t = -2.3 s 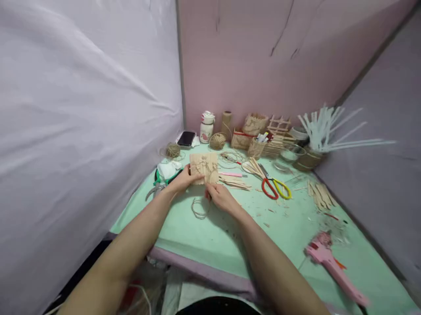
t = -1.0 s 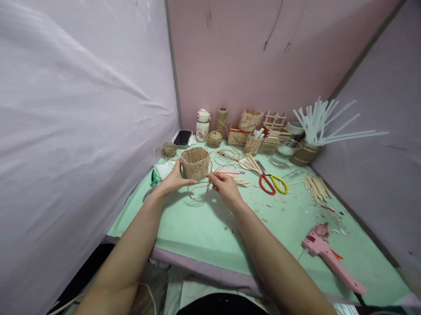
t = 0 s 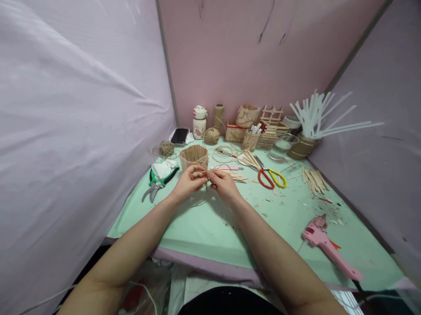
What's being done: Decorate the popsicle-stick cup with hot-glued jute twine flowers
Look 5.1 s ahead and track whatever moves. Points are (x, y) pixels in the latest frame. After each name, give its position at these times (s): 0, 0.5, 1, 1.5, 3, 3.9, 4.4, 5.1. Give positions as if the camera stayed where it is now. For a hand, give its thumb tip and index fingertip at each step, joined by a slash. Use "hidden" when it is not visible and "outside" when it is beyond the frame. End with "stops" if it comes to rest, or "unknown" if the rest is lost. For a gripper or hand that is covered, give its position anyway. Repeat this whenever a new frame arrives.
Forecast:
left hand: (210, 179)/(203, 171) (212, 180)/(209, 182) (210, 177)/(208, 181) (209, 178)/(208, 183) (214, 186)/(211, 183) (213, 179)/(209, 183) (210, 174)/(208, 178) (211, 174)/(207, 177)
right hand: (207, 170)/(205, 177) (208, 169)/(206, 175) (207, 172)/(205, 177) (206, 174)/(204, 174) (208, 176)/(213, 181) (207, 172)/(209, 178) (207, 174)/(210, 175) (207, 175)/(210, 172)

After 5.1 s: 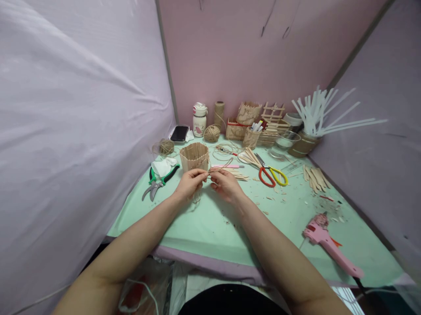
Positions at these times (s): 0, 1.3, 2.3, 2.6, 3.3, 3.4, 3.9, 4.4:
length of jute twine: (201, 190) (202, 190) (204, 184) (203, 182) (202, 188) (201, 189) (204, 178) (203, 185)
right hand: (208, 174)/(211, 171) (212, 172)/(217, 175) (210, 172)/(211, 175) (209, 171)/(209, 174) (209, 172)/(213, 172) (214, 169)/(217, 169) (224, 164)/(224, 171) (211, 167)/(210, 172)

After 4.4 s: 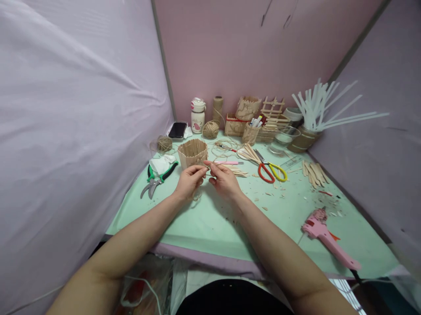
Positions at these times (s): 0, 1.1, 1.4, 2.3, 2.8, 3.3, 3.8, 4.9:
length of jute twine: (202, 182) (209, 175) (210, 175) (201, 198) (200, 195) (204, 192) (205, 189) (205, 186)
left hand: (208, 168)/(207, 170) (213, 173)/(211, 176) (214, 174)/(212, 177) (211, 171)/(210, 176) (206, 168)/(203, 171) (207, 168)/(205, 170) (203, 164)/(202, 166) (207, 166)/(206, 170)
right hand: (209, 164)/(208, 169) (212, 165)/(215, 167) (212, 165)/(218, 171) (206, 168)/(210, 175) (207, 168)/(210, 174) (234, 153)/(235, 160) (198, 182)/(196, 176) (204, 170)/(202, 167)

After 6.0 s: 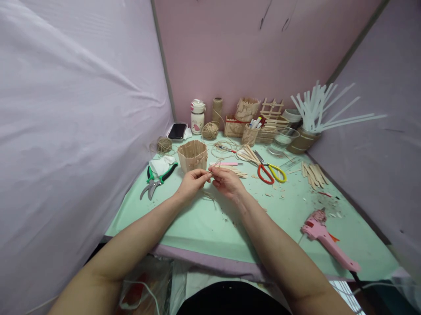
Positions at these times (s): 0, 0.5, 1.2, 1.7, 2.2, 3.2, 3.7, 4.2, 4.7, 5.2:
length of jute twine: (209, 189) (209, 189) (199, 197) (201, 195) (205, 194) (203, 188) (204, 194) (205, 193) (206, 196) (204, 196)
left hand: (213, 173)/(210, 179) (216, 177)/(211, 178) (214, 177)/(212, 178) (213, 173)/(211, 175) (211, 171)/(206, 172) (210, 172)/(205, 172) (211, 173)/(205, 172) (212, 175)/(207, 173) stops
right hand: (210, 167)/(210, 169) (211, 166)/(218, 172) (210, 164)/(207, 172) (209, 168)/(209, 171) (213, 171)/(216, 172) (231, 156)/(229, 160) (208, 168)/(210, 169) (212, 172)/(212, 174) (211, 173)/(215, 174) (213, 168)/(216, 171)

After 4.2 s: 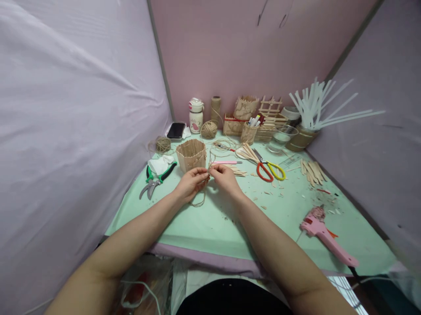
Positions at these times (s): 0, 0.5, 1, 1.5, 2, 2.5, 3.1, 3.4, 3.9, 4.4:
popsicle-stick cup: (191, 155) (191, 155) (191, 155) (191, 155) (191, 155) (192, 155) (192, 169) stops
length of jute twine: (204, 192) (205, 195) (203, 195) (203, 199) (200, 200) (201, 196) (210, 203) stops
left hand: (211, 174)/(206, 171) (210, 173)/(205, 172) (210, 173)/(207, 172) (208, 173)/(204, 173) (200, 181)/(188, 175) (199, 168)/(180, 150) (196, 178)/(181, 165) (196, 178)/(181, 165) (196, 177)/(181, 166) (193, 175)/(181, 165)
right hand: (210, 171)/(210, 173) (209, 171)/(213, 173) (212, 167)/(214, 169) (201, 172)/(198, 171) (203, 172)/(203, 176) (206, 168)/(205, 171) (205, 181)/(205, 183) (205, 183)/(206, 187) (206, 184)/(208, 188) (204, 186)/(207, 191)

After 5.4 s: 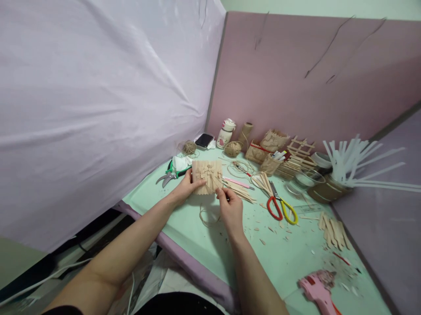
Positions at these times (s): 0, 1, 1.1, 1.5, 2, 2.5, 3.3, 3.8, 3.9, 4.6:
popsicle-stick cup: (207, 177) (207, 177) (207, 177) (207, 177) (207, 178) (208, 178) (208, 179) (206, 167) (205, 167) (199, 169)
length of jute twine: (211, 214) (210, 217) (211, 217) (211, 218) (210, 218) (211, 220) (213, 219) (212, 206) (209, 207) (213, 203)
left hand: (206, 179)/(199, 169) (206, 179)/(199, 169) (206, 180)/(199, 169) (206, 180)/(198, 168) (207, 183)/(199, 169) (207, 181)/(199, 169) (207, 182)/(200, 169) (203, 168)/(202, 164) (203, 169)/(201, 165) (200, 171)/(196, 166)
right hand: (219, 188)/(216, 194) (222, 188)/(219, 191) (220, 190)/(216, 192) (220, 190)/(216, 191) (217, 191)/(214, 192) (220, 188)/(220, 185) (223, 187)/(222, 192) (222, 185)/(219, 189) (211, 189)/(211, 191) (214, 183)/(214, 183)

